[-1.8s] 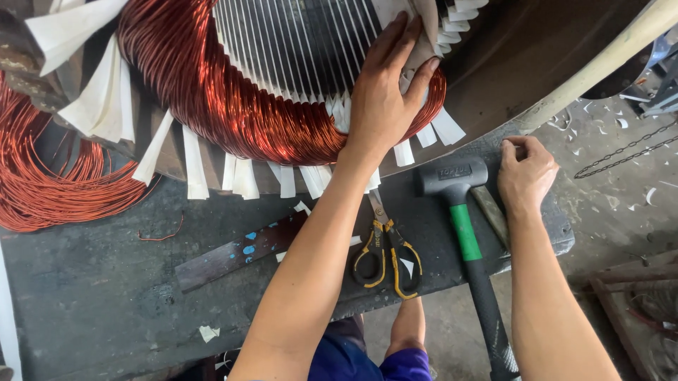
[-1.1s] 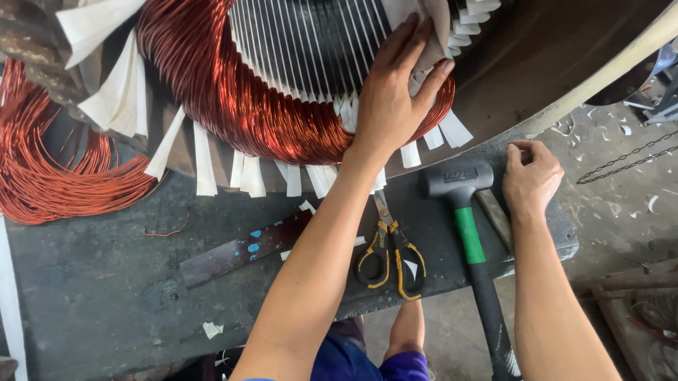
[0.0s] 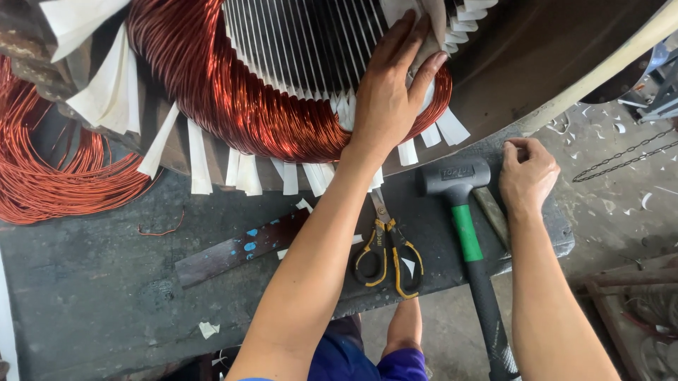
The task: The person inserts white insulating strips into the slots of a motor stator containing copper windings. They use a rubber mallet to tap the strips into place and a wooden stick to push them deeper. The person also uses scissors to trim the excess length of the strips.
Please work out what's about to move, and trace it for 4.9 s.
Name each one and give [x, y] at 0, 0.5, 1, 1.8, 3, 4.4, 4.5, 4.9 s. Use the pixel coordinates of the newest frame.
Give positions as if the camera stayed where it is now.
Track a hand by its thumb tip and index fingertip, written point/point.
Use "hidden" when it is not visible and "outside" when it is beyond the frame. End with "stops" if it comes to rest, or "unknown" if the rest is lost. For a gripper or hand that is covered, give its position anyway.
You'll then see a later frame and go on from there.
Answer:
white insulating paper sheet: [398, 7] [398, 7] [398, 7] [398, 7] [398, 7] outside outside [374, 72]
white insulating paper sheet: [435, 16] [435, 16] [435, 16] [435, 16] [435, 16] [421, 15] [413, 7] [384, 75]
copper wire coil bundle: hidden hidden hidden hidden outside [464, 33] [463, 32] [453, 50]
left hand: [442, 59]/[428, 19] [441, 59]/[429, 21] [442, 60]/[430, 20] [443, 60]/[430, 24] [404, 66]/[343, 21] [441, 24]/[413, 5] [425, 25]/[401, 1] [359, 120]/[345, 84]
right hand: [512, 147]/[505, 144] [513, 147]/[505, 144] [513, 147]/[506, 144] [512, 147]/[506, 144] [488, 138]/[478, 105] [470, 71]/[456, 98] [469, 73]/[445, 91] [465, 84]/[441, 94]

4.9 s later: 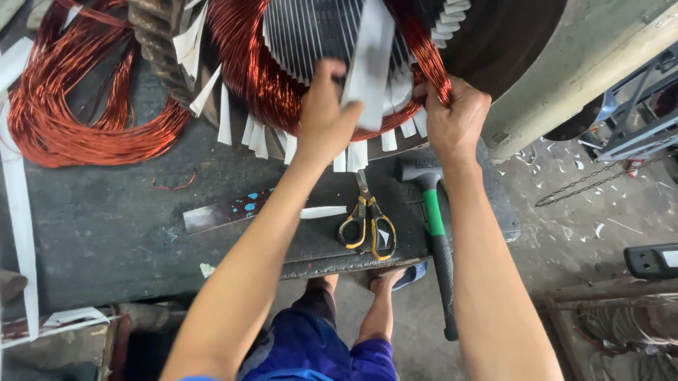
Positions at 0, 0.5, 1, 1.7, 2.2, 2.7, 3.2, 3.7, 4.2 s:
white insulating paper sheet: [370, 66] [269, 199] [271, 195] [295, 184] [294, 170] [354, 148] [348, 157] [363, 152] [360, 144]
white insulating paper sheet: [377, 68] [266, 189] [258, 196] stops
copper wire coil bundle: [429, 58] [416, 60] [387, 80] [384, 85] [397, 75] [398, 76] [398, 77] [393, 79] [400, 69]
left hand: [354, 104]/[347, 74] [197, 203]/[202, 183] [348, 113]/[349, 99] [288, 191]/[274, 196] [270, 188]/[265, 185] [377, 151]/[333, 122] [368, 160]/[325, 129] [378, 176]/[335, 131] [380, 167]/[335, 132]
right hand: [437, 82]/[419, 89] [436, 94]/[419, 88] [430, 82]/[425, 104] [436, 81]/[419, 102] [439, 82]/[430, 107] [436, 84]/[429, 107] [436, 82]/[429, 104] [434, 84]/[427, 104] [430, 73]/[425, 94]

